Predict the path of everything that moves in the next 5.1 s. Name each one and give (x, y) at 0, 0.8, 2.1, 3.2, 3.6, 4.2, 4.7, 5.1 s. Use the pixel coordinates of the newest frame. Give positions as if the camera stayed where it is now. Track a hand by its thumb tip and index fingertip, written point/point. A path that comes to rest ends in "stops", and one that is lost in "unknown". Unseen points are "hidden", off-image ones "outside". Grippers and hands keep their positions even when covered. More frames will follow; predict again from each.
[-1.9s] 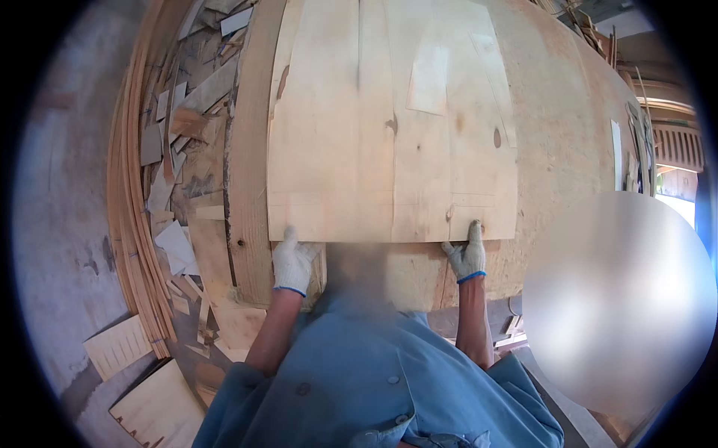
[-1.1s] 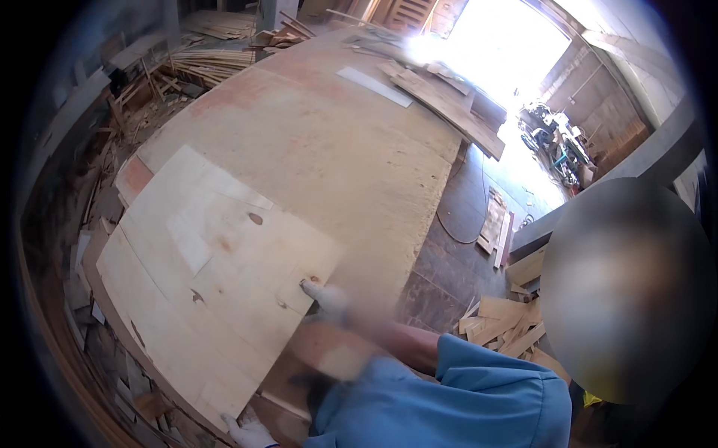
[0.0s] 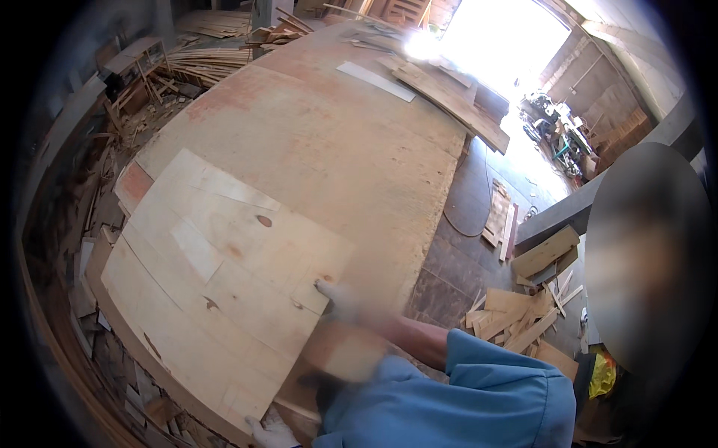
large patched plywood sheet: (217, 276) (214, 281) (215, 288) (226, 295) (225, 296) (213, 288) (211, 288) (202, 280)
left hand: (258, 416)/(254, 402) (251, 421)/(253, 412) (260, 413)/(266, 405) (275, 423)/(281, 413) (273, 422)/(279, 414) (254, 411)/(259, 404) (245, 407)/(251, 400) (231, 398)/(236, 391)
right hand: (317, 282)/(312, 286) (329, 280)/(324, 284) (327, 277)/(322, 281) (350, 301)/(344, 295) (349, 293)/(343, 292) (328, 275)/(321, 280) (317, 273)/(312, 278) (303, 261)/(298, 265)

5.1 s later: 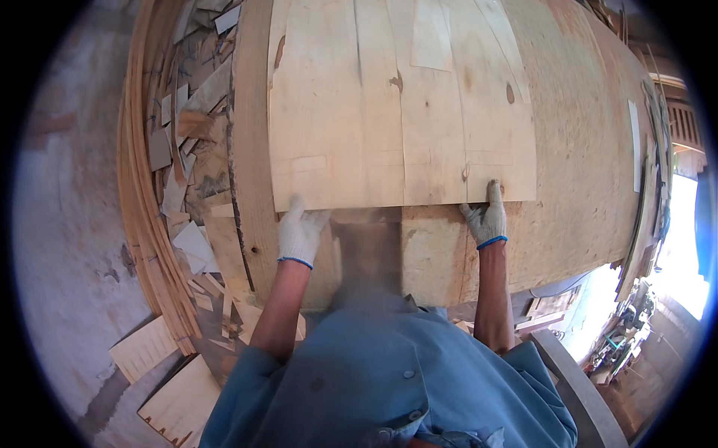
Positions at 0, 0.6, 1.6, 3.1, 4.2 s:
large patched plywood sheet: (406, 84) (404, 82) (402, 69) (392, 45) (440, 8)
left hand: (297, 195)/(304, 191) (296, 187)/(303, 184) (299, 158)/(301, 152) (296, 99)/(303, 101) (267, 88)/(272, 83)
right hand: (496, 182)/(484, 176) (482, 178)/(468, 171) (455, 159)/(472, 142) (450, 103)/(468, 89) (480, 72)/(474, 66)

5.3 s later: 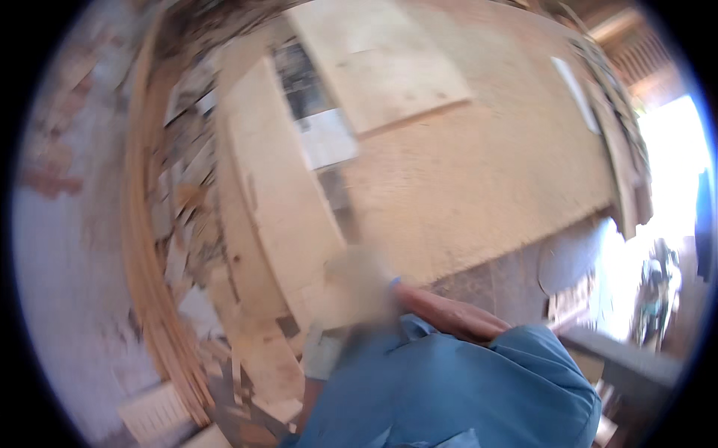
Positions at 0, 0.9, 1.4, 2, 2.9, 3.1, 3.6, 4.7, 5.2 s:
large patched plywood sheet: (379, 62) (379, 62) (382, 54) (384, 61) (454, 74) (450, 76) (434, 89) (408, 126) (388, 112)
narrow plywood strip: (286, 196) (555, 174) (559, 165) stops
left hand: (313, 321)/(325, 309) (373, 160)/(364, 164) (351, 131)/(341, 131) (346, 136)/(341, 139) (329, 109)/(380, 91) (306, 94)/(363, 74) (305, 117)/(347, 96) (380, 227)/(380, 225) (364, 228)/(372, 231)
right hand: (331, 266)/(336, 268) (559, 191)/(559, 198) (460, 90)/(467, 90) (453, 73)/(454, 88) (575, 91)/(568, 112) (570, 84)/(567, 108) (551, 100)/(547, 114) (497, 175)/(490, 188) (479, 157)/(478, 172)

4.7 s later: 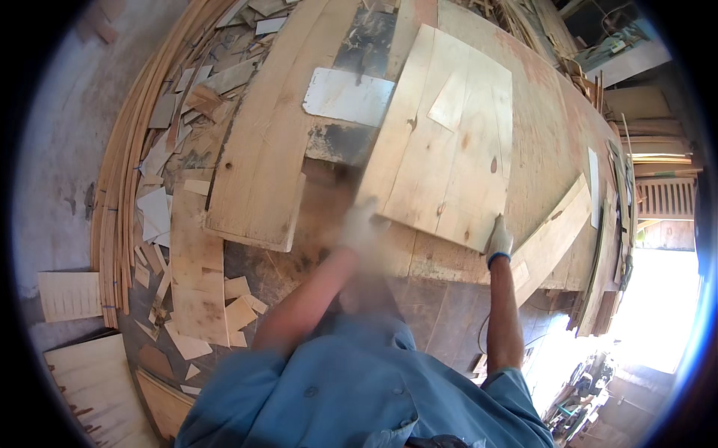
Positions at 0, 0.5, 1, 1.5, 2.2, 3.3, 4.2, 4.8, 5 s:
large patched plywood sheet: (451, 132) (442, 108) (432, 82) (428, 69) (431, 52) (461, 121) (369, 250) (356, 279) (350, 347)
left hand: (380, 206)/(380, 205) (362, 201)/(367, 208) (386, 172)/(385, 181) (383, 137)/(390, 148) (394, 108)/(393, 114) (342, 185)/(354, 192) (277, 314)/(280, 309) (272, 328)/(283, 326) (235, 342)/(254, 341)
right hand: (501, 217)/(488, 226) (494, 193)/(485, 205) (490, 159)/(482, 172) (488, 136)/(481, 154) (486, 107)/(483, 127) (519, 223)/(512, 234) (426, 335)/(416, 341) (431, 337)/(419, 342) (463, 366)/(433, 356)

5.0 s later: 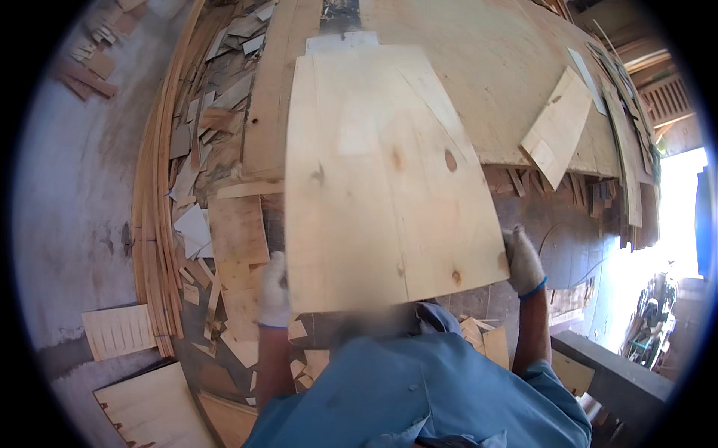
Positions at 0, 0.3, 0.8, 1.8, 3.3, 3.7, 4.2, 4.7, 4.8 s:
large patched plywood sheet: (381, 168) (365, 185) (365, 183) (356, 181) (354, 151) (351, 147) (350, 144) (348, 136) (348, 134)
left hand: (277, 254)/(297, 253) (205, 243)/(232, 228) (230, 251)/(244, 239) (298, 277)/(304, 274) (282, 246)/(289, 250) (278, 239)/(287, 243) (276, 238)/(284, 239) (271, 224)/(283, 230) (270, 222)/(282, 227)
right hand: (518, 224)/(486, 233) (548, 218)/(487, 216) (474, 253)/(466, 243) (445, 259)/(439, 266) (439, 241)/(436, 248) (436, 234)/(431, 244) (435, 233)/(431, 244) (426, 226)/(424, 236) (425, 222)/(423, 234)

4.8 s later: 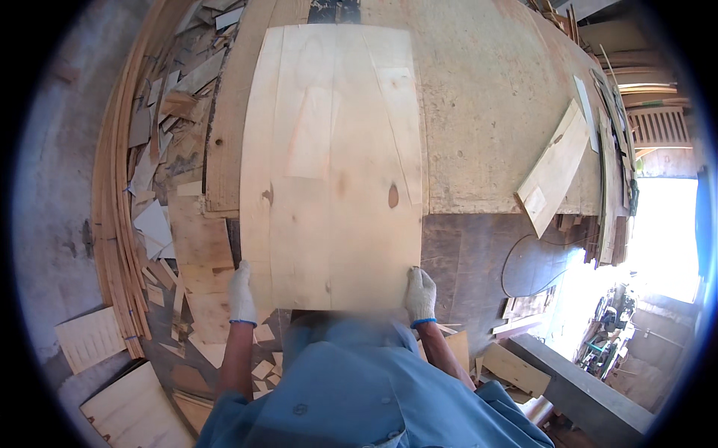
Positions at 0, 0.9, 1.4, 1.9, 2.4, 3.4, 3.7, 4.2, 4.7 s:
large patched plywood sheet: (332, 162) (332, 137) (333, 155) (337, 124) (335, 103) (336, 86) (335, 73) (327, 62) (328, 56)
left hand: (242, 263)/(255, 264) (241, 226)/(253, 230) (256, 261)/(265, 260) (239, 214)/(250, 215) (246, 194)/(254, 196) (255, 179)/(253, 182) (255, 158)/(255, 166) (253, 130)/(255, 144) (253, 120)/(260, 140)
right hand: (411, 272)/(406, 280) (414, 234)/(408, 245) (423, 257)/(415, 263) (416, 220)/(408, 230) (422, 193)/(416, 204) (421, 169)/(414, 183) (421, 154)/(413, 167) (418, 134)/(414, 150) (420, 124)/(411, 141)

